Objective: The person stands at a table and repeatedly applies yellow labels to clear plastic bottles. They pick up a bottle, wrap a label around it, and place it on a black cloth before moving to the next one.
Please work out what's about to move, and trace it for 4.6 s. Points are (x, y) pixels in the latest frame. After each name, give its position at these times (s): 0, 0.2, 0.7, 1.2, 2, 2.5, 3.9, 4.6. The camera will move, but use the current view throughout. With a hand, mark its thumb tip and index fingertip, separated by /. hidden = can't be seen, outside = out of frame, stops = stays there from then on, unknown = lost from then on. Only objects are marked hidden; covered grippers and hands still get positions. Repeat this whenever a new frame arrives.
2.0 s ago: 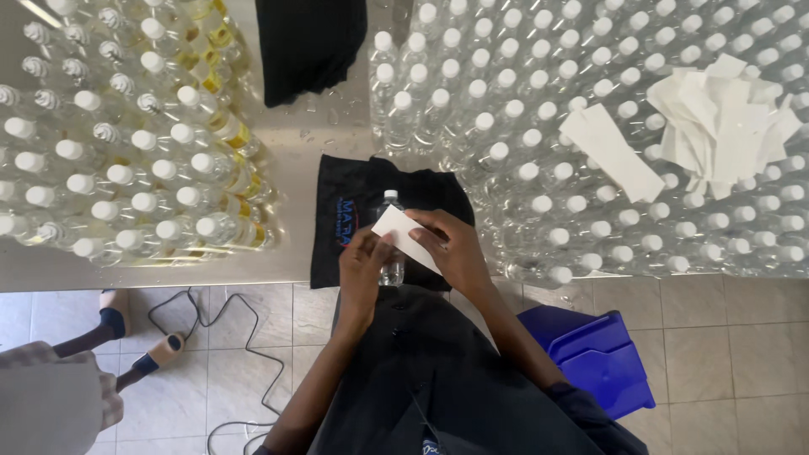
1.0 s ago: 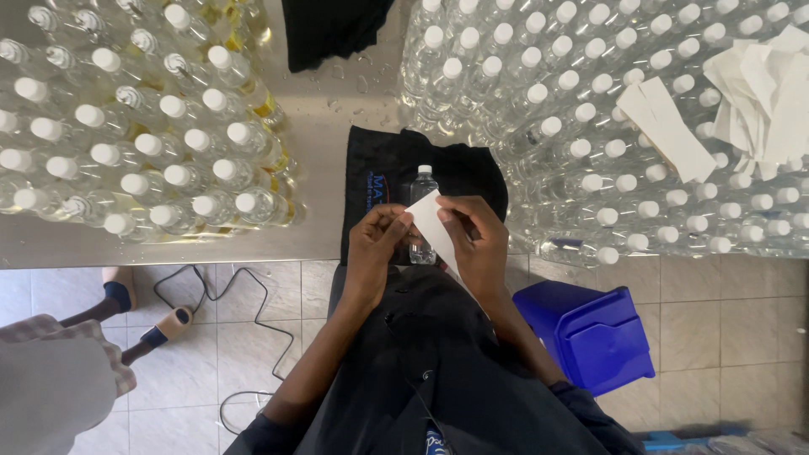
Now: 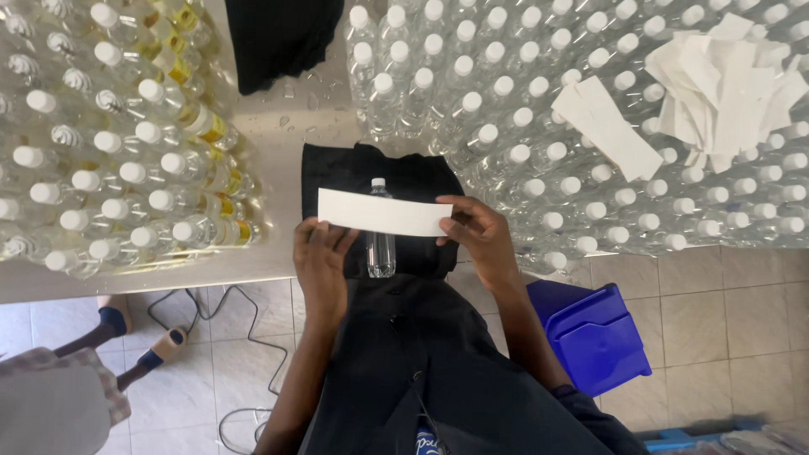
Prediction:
yellow label: (384, 214) (398, 228) (419, 243) (401, 231) (379, 212) (384, 238) (387, 234) (371, 271)
white label backing paper: hidden hidden hidden hidden (413, 212) hidden (352, 225) (317, 262)
left hand: (324, 224)/(312, 221) (367, 226)/(353, 206) (402, 224)/(400, 214) (386, 218)/(391, 216) (341, 216)/(350, 217) (365, 219)/(367, 213) (333, 201)/(343, 199) (302, 198)/(304, 202)
right hand: (440, 223)/(441, 201) (439, 219)/(439, 189) (421, 216)/(418, 204) (390, 230)/(388, 210) (432, 223)/(429, 226) (395, 215)/(393, 199) (401, 215)/(396, 202) (420, 256)/(416, 255)

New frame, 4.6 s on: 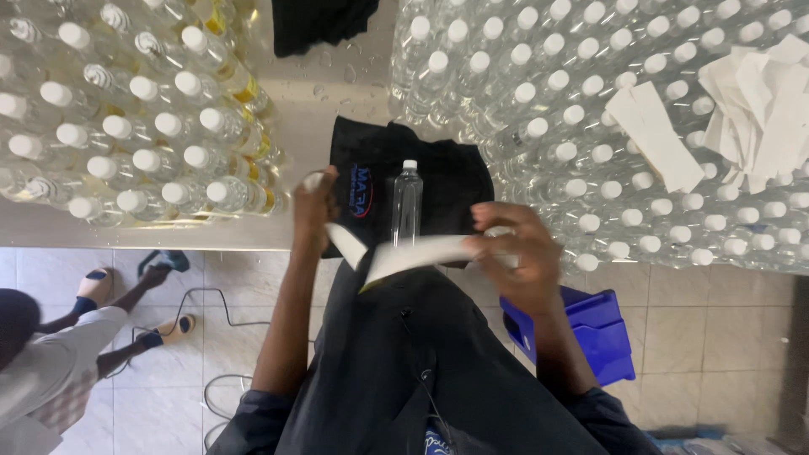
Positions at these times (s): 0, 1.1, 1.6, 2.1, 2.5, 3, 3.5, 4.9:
clear plastic bottle: (407, 209) (407, 209) (407, 209) (407, 209) (407, 209) (407, 209) (409, 201) (374, 189)
yellow label: (417, 255) (404, 238) (410, 239) (409, 238) (407, 238) (407, 239) (396, 227) (355, 221)
white label backing paper: (344, 240) (378, 295) (382, 293) (380, 294) (381, 293) (381, 297) (385, 290) (346, 262)
left hand: (335, 173)/(336, 178) (377, 230)/(373, 242) (379, 231)/(375, 242) (377, 233)/(374, 239) (376, 232)/(373, 237) (376, 235)/(374, 239) (383, 224)/(378, 233) (356, 241)/(350, 213)
right hand: (468, 245)/(466, 243) (435, 238)/(441, 241) (435, 239)/(446, 244) (429, 241)/(445, 241) (429, 241)/(446, 241) (429, 240)/(445, 239) (413, 232)/(426, 219) (357, 213)/(344, 183)

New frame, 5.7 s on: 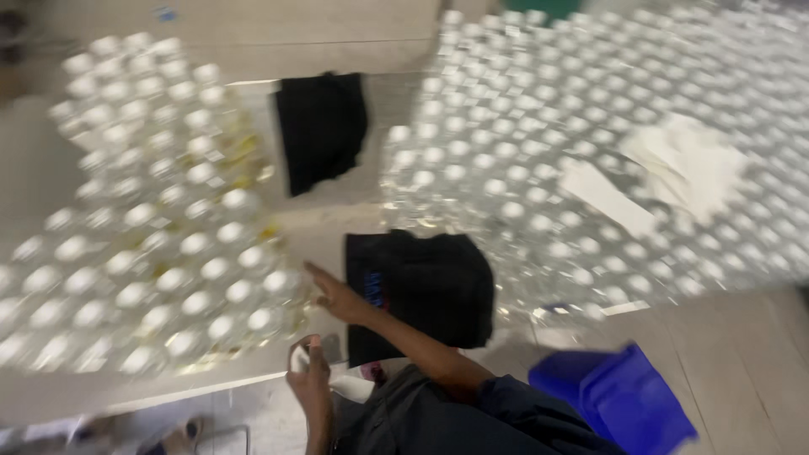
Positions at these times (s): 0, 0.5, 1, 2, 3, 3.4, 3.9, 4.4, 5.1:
white label backing paper: (331, 379) (549, 231) (707, 155) hidden hidden hidden hidden hidden hidden
yellow label: hidden hidden (603, 194) (464, 211) (394, 266) (407, 272) (429, 271) (483, 266) (511, 276)
left hand: (312, 344)/(318, 342) (519, 263)/(504, 233) (595, 225)/(637, 215) (443, 206)/(445, 203) (367, 255)/(366, 251) (383, 281)/(390, 266) (408, 276)/(410, 270) (453, 257)/(454, 252) (484, 258)/(483, 251)
right hand: (313, 301)/(307, 269) (568, 263)/(564, 252) (682, 186)/(691, 171) (497, 260)/(497, 271) (450, 272)/(453, 245) (417, 281)/(408, 272) (426, 296)/(433, 262) (476, 278)/(491, 241) (519, 242)/(512, 242)

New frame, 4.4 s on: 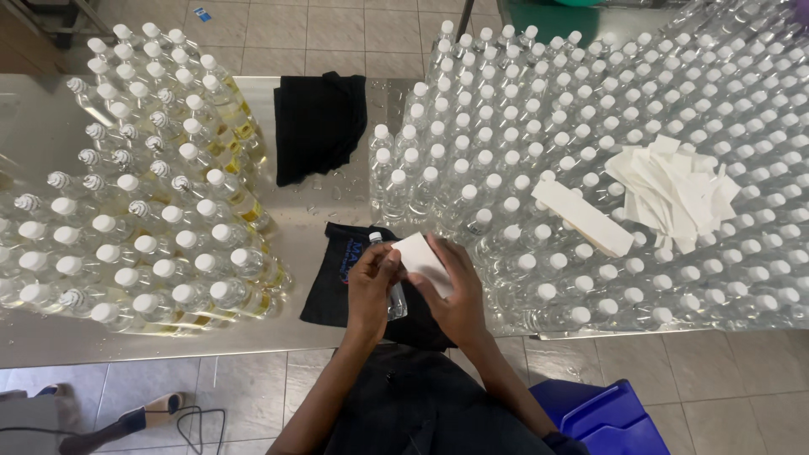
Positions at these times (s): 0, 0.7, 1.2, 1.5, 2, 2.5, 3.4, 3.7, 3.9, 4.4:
yellow label: (423, 263) (449, 275) (443, 260) (439, 272) (375, 258) (403, 277) (407, 273) (423, 266) (432, 261) (422, 274)
white label backing paper: hidden hidden hidden hidden (428, 278) (399, 336) (383, 258) (380, 292) (388, 271) (378, 284)
left hand: (397, 252)/(401, 247) (424, 255)/(427, 249) (425, 254)/(430, 253) (431, 262)/(435, 257) (341, 249)/(347, 252) (389, 254)/(387, 248) (368, 251)/(378, 255) (321, 259)/(315, 251) (350, 282)/(356, 263) (405, 284)/(390, 247)
right hand: (412, 272)/(430, 238) (458, 243)/(455, 243) (432, 261)/(434, 246) (437, 261)/(436, 253) (461, 283)/(456, 289) (410, 255)/(408, 252) (417, 259)/(414, 255) (454, 244)/(450, 239) (451, 250)/(453, 231) (445, 268)/(433, 256)

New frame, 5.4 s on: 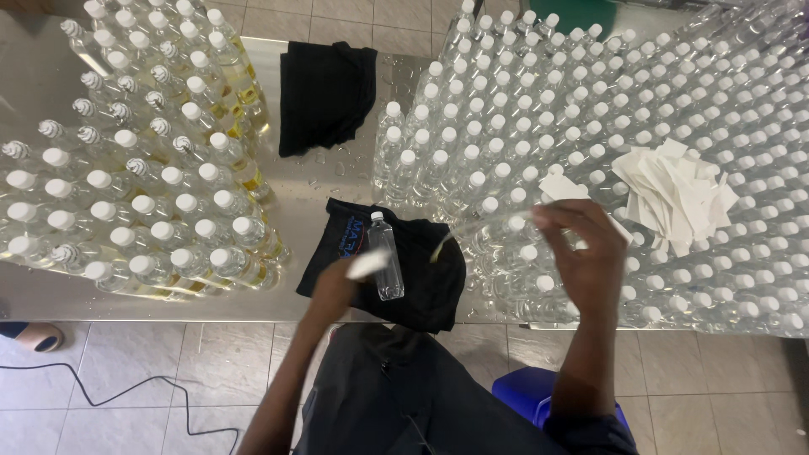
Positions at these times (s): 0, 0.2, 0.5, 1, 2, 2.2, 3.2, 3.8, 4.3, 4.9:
clear plastic bottle: (386, 255) (386, 255) (386, 255) (386, 255) (386, 255) (386, 255) (374, 242) (385, 235) (389, 240) (403, 234)
yellow label: (480, 227) (427, 250) (388, 267) (389, 275) (384, 276) (382, 276) (367, 272) (374, 264) (378, 265) (390, 260)
white label backing paper: (367, 264) (316, 270) (331, 295) (333, 275) (335, 277) (337, 276) (329, 268) (310, 301) (328, 277) (315, 295)
thin white paper strip: hidden hidden hidden hidden hidden hidden hidden (351, 289) (352, 267) (345, 257)
left hand: (353, 278)/(363, 264) (331, 263)/(341, 265) (330, 276)/(351, 289) (359, 273)/(352, 281) (355, 274)/(351, 283) (351, 275)/(350, 282) (345, 267)/(341, 269) (291, 284)/(317, 272) (365, 280)/(348, 280) (329, 282)/(342, 277)
right hand: (527, 228)/(525, 219) (482, 243)/(480, 237) (426, 261)/(426, 260) (421, 266)/(422, 266) (416, 268)/(421, 259) (421, 266)/(426, 250) (372, 268)/(375, 250) (382, 263)/(385, 240) (389, 263)/(389, 240) (396, 260)/(398, 239)

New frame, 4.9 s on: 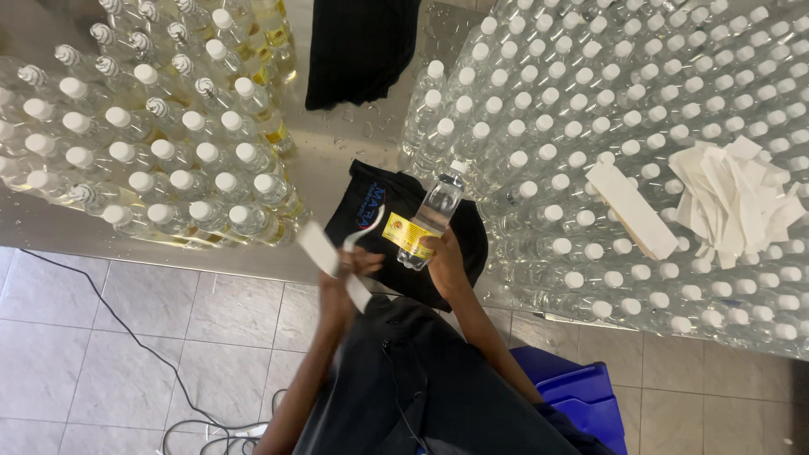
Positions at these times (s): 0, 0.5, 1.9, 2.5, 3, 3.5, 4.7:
white label backing paper: (332, 264) (386, 256) (375, 245) (754, 214) hidden hidden hidden
thin white paper strip: (367, 229) (420, 227) (412, 213) hidden hidden hidden hidden
stack of white-backed labels: (631, 210) (631, 210) (631, 210) (631, 210) (631, 210) (619, 189) (631, 209)
yellow label: hidden hidden hidden hidden hidden (617, 184) (426, 186)
left hand: (348, 254)/(361, 249) (397, 258)/(400, 238) (393, 239)/(403, 246) (599, 311)/(604, 294) (454, 267)/(447, 237) (435, 266)/(418, 234) (398, 255)/(379, 222)
right hand: (418, 238)/(423, 215) (441, 224)/(413, 210) (441, 225)/(402, 206) (749, 222)/(726, 230) (644, 193)/(654, 170) (609, 203)/(630, 172) (419, 198)/(437, 210)

